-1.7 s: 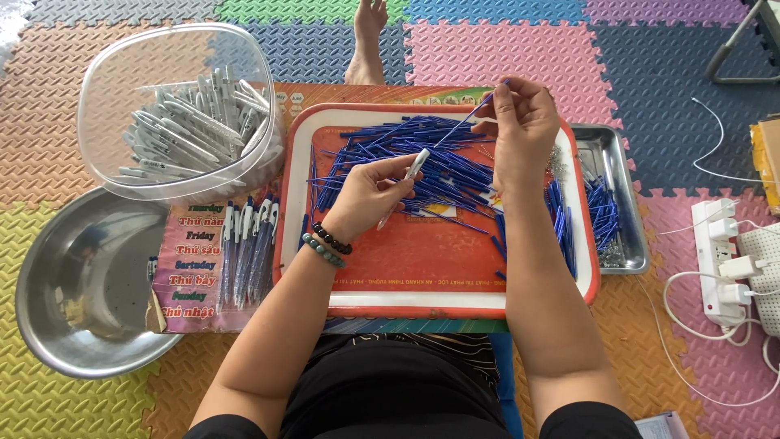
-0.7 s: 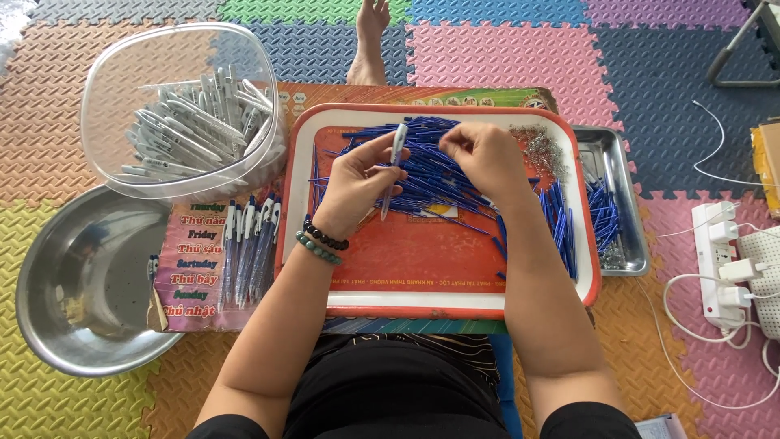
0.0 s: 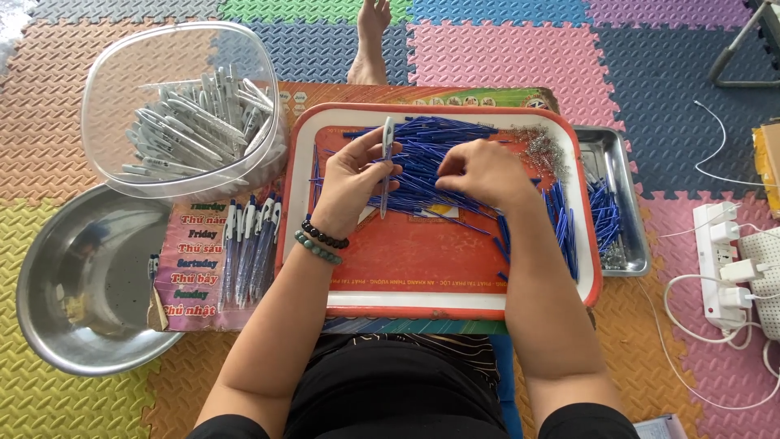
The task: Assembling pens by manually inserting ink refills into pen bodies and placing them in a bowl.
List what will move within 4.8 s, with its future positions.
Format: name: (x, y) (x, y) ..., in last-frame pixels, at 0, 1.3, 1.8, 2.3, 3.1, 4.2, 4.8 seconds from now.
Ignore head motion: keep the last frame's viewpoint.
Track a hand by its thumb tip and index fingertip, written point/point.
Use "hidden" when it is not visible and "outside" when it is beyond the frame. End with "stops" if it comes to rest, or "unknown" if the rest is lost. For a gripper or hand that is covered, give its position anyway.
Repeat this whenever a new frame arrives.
white and clear pen body: (386, 167) (409, 189) (410, 191) (408, 188) (406, 189) (263, 176) (227, 246)
blue pen plunger: hidden (441, 127) (435, 135) (431, 138) (426, 143) hidden hidden
left hand: (388, 165)/(387, 126) (415, 187)/(417, 154) (416, 189)/(420, 156) (412, 186)/(416, 155) (410, 185)/(415, 155) (269, 185)/(263, 154) (243, 223)/(229, 209)
right hand: (443, 185)/(441, 177) (438, 118)/(451, 107) (439, 122)/(438, 113) (436, 126)/(435, 125) (427, 139)/(428, 139) (492, 155)/(492, 148) (495, 139)/(495, 130)

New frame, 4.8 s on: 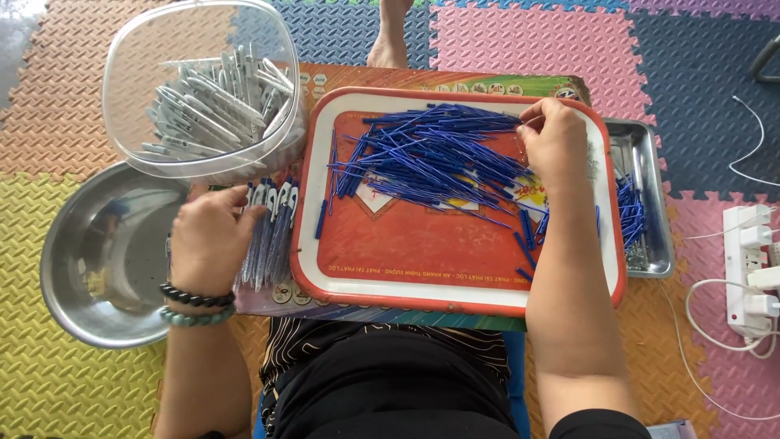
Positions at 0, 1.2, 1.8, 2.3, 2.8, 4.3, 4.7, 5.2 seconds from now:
white and clear pen body: hidden (399, 103) (434, 166) (434, 165) (420, 158) (423, 175) (413, 150) (415, 160)
left hand: (260, 209)/(246, 194) (395, 140)/(390, 99) (433, 175)/(438, 151) (429, 174)/(438, 150) (421, 162)/(426, 142) (420, 180)/(432, 163) (414, 158)/(415, 130) (415, 163)/(417, 138)
right hand: (520, 132)/(520, 122) (482, 117)/(491, 112) (462, 112)/(471, 107) (456, 118)/(466, 114) (468, 149)/(465, 147) (455, 126)/(438, 99) (482, 170)/(483, 166) (482, 174)/(482, 168)

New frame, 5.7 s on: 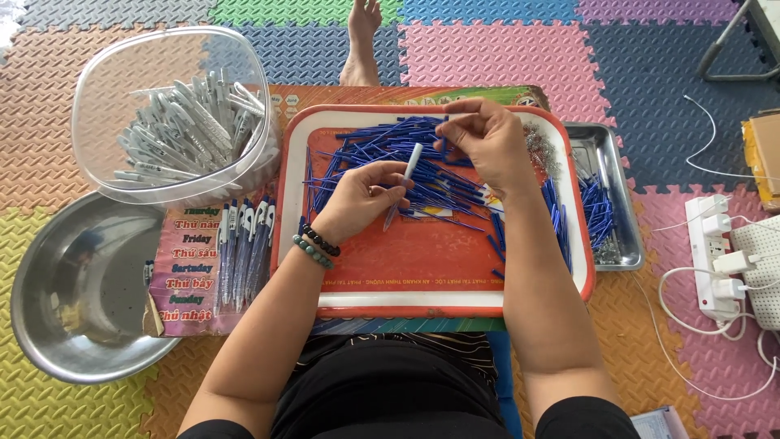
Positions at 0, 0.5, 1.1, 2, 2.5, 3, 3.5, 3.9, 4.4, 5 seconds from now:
white and clear pen body: (403, 187) (404, 188) (403, 186) (402, 186) (403, 186) (402, 181) (240, 215) (209, 250) (213, 259) (213, 259)
blue pen plunger: (445, 132) (439, 123) (429, 134) (429, 143) (429, 142) hidden hidden hidden hidden hidden
left hand: (401, 191)/(408, 166) (400, 194)/(410, 168) (400, 191)/(410, 164) (399, 190)/(409, 166) (400, 190)/(410, 168) (399, 187)/(405, 161) (243, 227)/(239, 194) (211, 252)/(206, 234) (175, 113)/(175, 102) (195, 54)/(175, 31)
right hand: (441, 125)/(446, 107) (448, 110)/(455, 98) (430, 122)/(433, 115) (426, 134)/(434, 141) (426, 137)/(430, 141) (493, 136)/(495, 136) (491, 145)/(489, 144) (492, 147)/(490, 146) (489, 133)/(493, 137) (479, 129)/(480, 125)

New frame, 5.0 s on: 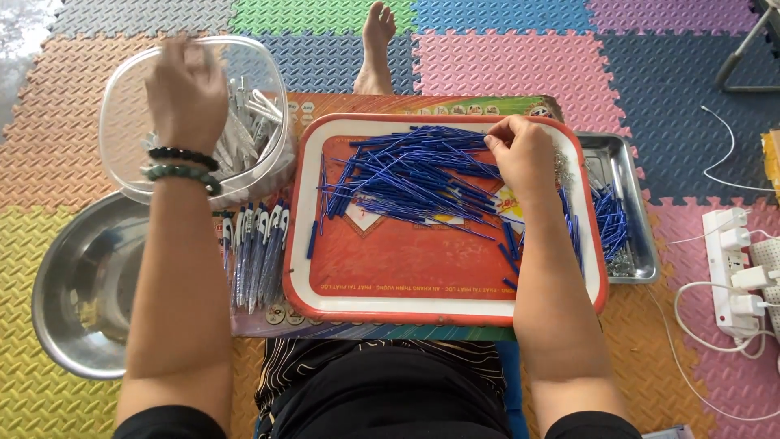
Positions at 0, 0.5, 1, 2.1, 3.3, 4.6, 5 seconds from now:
white and clear pen body: hidden (417, 184) (418, 194) (409, 196) (405, 209) (407, 200) (416, 201)
left hand: (215, 61)/(196, 39) (420, 166)/(420, 143) (421, 182)/(425, 157) (414, 175)/(414, 153) (419, 195)/(425, 173) (412, 180)/(415, 156) (419, 187)/(425, 160)
right hand: (491, 140)/(492, 136) (449, 136)/(457, 131) (433, 135)/(441, 132) (459, 180)/(460, 177) (431, 162)/(431, 158) (455, 162)/(453, 150) (448, 129)/(456, 112)

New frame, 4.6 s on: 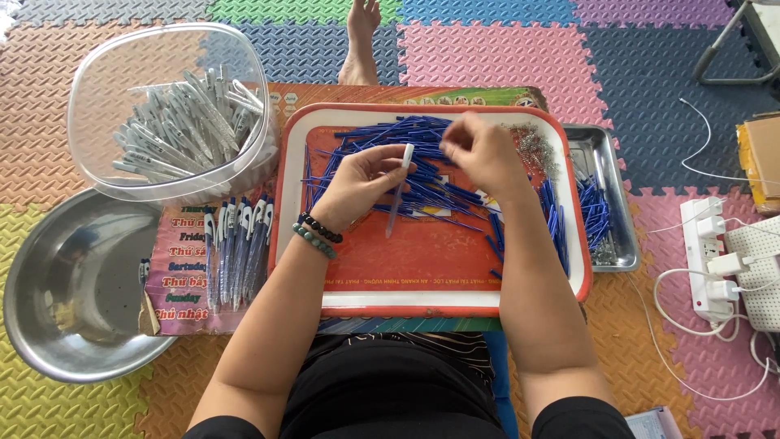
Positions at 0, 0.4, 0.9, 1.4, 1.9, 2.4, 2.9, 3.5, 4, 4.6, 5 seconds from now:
white and clear pen body: (399, 190) (407, 191) (406, 193) (407, 196) (408, 194) (406, 194) (404, 194) (393, 182) (257, 163) (204, 255) (204, 264)
blue pen plunger: hidden (434, 124) (433, 128) (432, 143) (426, 145) (424, 145) (423, 146) hidden hidden hidden hidden
left hand: (403, 170)/(405, 146) (410, 177)/(415, 150) (410, 181)/(416, 154) (411, 182)/(419, 157) (410, 177)/(418, 155) (410, 175)/(416, 152) (407, 177)/(415, 154) (397, 161)/(389, 119) (273, 185)/(252, 129) (198, 236)/(192, 222) (183, 125)/(159, 120)
right hand: (446, 151)/(444, 139) (437, 117)/(445, 100) (439, 120)/(445, 104) (435, 123)/(442, 117) (430, 135)/(433, 129) (425, 136)/(427, 142) (423, 139)/(427, 145) (493, 127)/(497, 126) (499, 142)/(509, 142) (512, 139)/(508, 134) (506, 132)/(498, 115)

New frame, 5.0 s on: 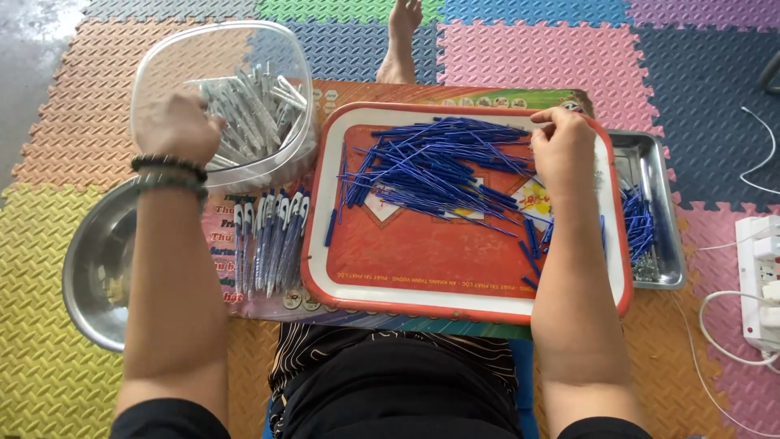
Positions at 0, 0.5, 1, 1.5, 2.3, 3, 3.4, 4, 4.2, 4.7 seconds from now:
white and clear pen body: hidden hidden (330, 81) (432, 191) (426, 184) (432, 199) (434, 201) (424, 182) (419, 176) (422, 183)
left hand: (223, 118)/(201, 112) (256, 130)/(222, 123) (340, 86)/(343, 64) (436, 179)/(442, 153) (423, 168)/(430, 142) (433, 183)/(445, 161) (437, 186)/(450, 165) (421, 166)/(430, 142) (413, 160)/(422, 137) (418, 165)/(426, 143)
right hand: (541, 136)/(534, 119) (520, 131)/(510, 118) (497, 119)/(503, 118) (452, 128)/(462, 123) (497, 131)/(497, 134) (501, 100)/(508, 93) (507, 103)/(515, 87) (455, 152)/(454, 156) (446, 181)/(445, 176) (452, 192)/(453, 185)

